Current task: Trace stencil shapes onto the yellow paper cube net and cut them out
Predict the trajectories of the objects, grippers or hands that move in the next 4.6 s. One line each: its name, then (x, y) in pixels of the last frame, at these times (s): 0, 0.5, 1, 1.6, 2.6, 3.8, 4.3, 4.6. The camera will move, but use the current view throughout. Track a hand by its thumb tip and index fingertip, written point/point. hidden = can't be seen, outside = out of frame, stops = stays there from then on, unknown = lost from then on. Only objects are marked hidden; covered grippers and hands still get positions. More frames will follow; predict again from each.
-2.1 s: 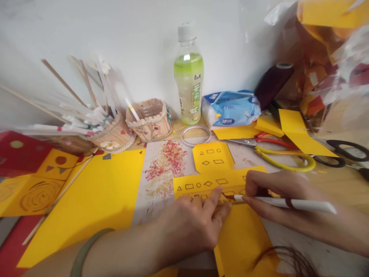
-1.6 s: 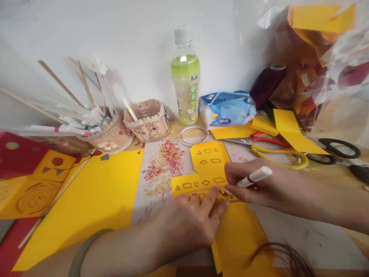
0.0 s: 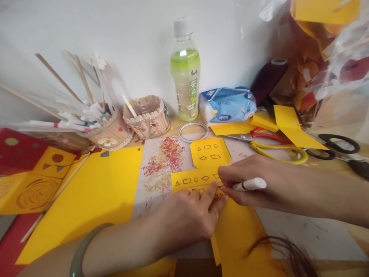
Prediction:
white marker with brown band: (248, 185) (336, 142) (322, 168) (311, 190) (303, 189) outside (334, 203) (316, 201)
clear stencil ruler: (222, 190) (233, 189) (234, 189) (228, 188) (224, 187) stops
left hand: (210, 206)/(220, 194) (211, 206)/(222, 197) (210, 206)/(223, 198) (223, 205)/(234, 195) (232, 201)/(244, 197) (228, 200)/(240, 195) stops
right hand: (221, 188)/(238, 197) (291, 140)/(279, 148) unknown

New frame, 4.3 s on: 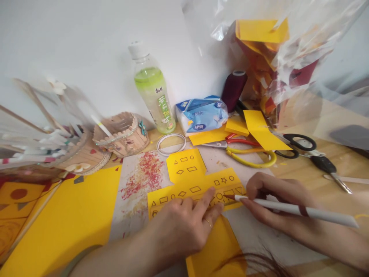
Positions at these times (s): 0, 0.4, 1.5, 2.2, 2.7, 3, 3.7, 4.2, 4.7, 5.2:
white marker with brown band: (290, 209) (276, 208) (223, 182) (260, 159) (284, 200) (278, 201) (261, 184) (259, 179) (241, 183) (293, 163)
right hand: (244, 196)/(258, 208) (235, 196)/(252, 212) (214, 193)/(224, 196) (222, 173)/(242, 175) (243, 193)/(259, 203) (240, 194)/(255, 203) (234, 190)/(252, 193) (240, 190)/(249, 189) (230, 188)/(238, 193) (240, 173)/(262, 176)

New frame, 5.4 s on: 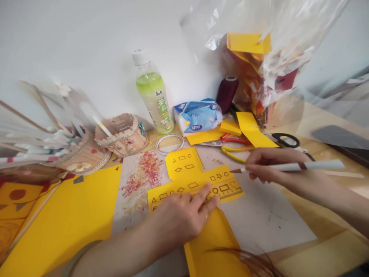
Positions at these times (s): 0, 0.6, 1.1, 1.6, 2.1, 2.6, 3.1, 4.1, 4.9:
white marker with brown band: (287, 167) (284, 186) (283, 187) (273, 180) (254, 176) (255, 167) (297, 151) (287, 155) (221, 157)
clear stencil ruler: (199, 196) (200, 196) (200, 195) (200, 196) (200, 196) (200, 195) (200, 196) (178, 202) (167, 198)
left hand: (199, 205)/(215, 197) (202, 206)/(215, 199) (202, 205)/(215, 198) (202, 207)/(215, 198) (201, 207)/(215, 198) (203, 208)/(214, 197) (201, 207)/(215, 198) (169, 181)/(197, 167) (151, 215)/(154, 203)
right hand: (246, 166)/(253, 175) (239, 181)/(255, 187) (241, 182)/(258, 190) (241, 179)/(255, 183) (239, 181)/(245, 181) (236, 177)/(245, 177) (237, 156)/(248, 162) (227, 156)/(233, 154) (205, 156)/(207, 154)

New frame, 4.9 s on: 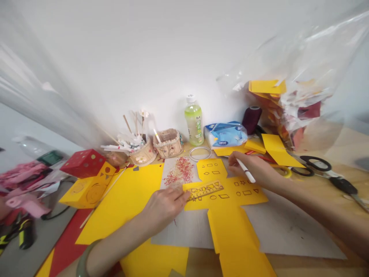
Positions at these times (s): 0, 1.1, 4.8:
white marker with brown band: (244, 169) (279, 162) (266, 242)
clear stencil ruler: (197, 192) (223, 173) (227, 212)
yellow paper cube net with traced shapes: (222, 200) (222, 200) (213, 180)
left hand: (186, 200)/(187, 194) (186, 186)/(190, 179) (210, 214)/(212, 208)
right hand: (230, 166)/(232, 165) (250, 149)/(239, 153) (262, 226)/(235, 219)

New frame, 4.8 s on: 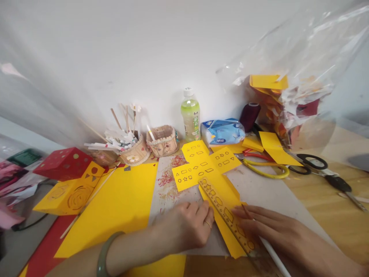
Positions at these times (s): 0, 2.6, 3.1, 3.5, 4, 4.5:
white marker with brown band: (268, 246) hidden hidden hidden (247, 223) (246, 224)
clear stencil ruler: (226, 215) (216, 193) (215, 190) (217, 195) (218, 202) (218, 202)
yellow paper cube net with traced shapes: (211, 180) (211, 172) stops
left hand: (209, 217)/(210, 210) (212, 193)/(209, 186) (215, 191)/(209, 187) (218, 195)/(208, 183) (214, 195)/(210, 185) (213, 195)/(209, 185)

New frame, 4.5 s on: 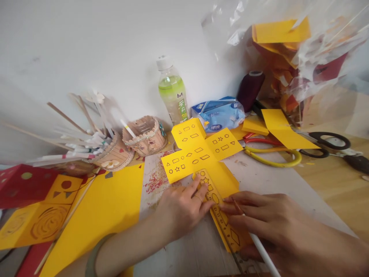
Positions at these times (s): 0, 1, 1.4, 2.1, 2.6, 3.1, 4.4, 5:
white marker with brown band: (255, 239) (303, 180) (241, 155) (231, 162) (229, 164) (214, 160) (201, 154) (239, 156)
clear stencil ruler: (217, 208) (222, 217) (221, 211) stops
left hand: (210, 199)/(206, 184) (221, 218)/(203, 181) (223, 220)/(203, 182) (222, 221)/(201, 182) (223, 222)/(202, 181) (221, 222)/(200, 181) stops
right hand: (239, 243)/(222, 227) (287, 166)/(249, 167) (208, 162)/(219, 165) (204, 167)/(215, 170) (203, 167)/(213, 170) (201, 167)/(207, 167) (196, 166)/(203, 165) (210, 169)/(220, 172)

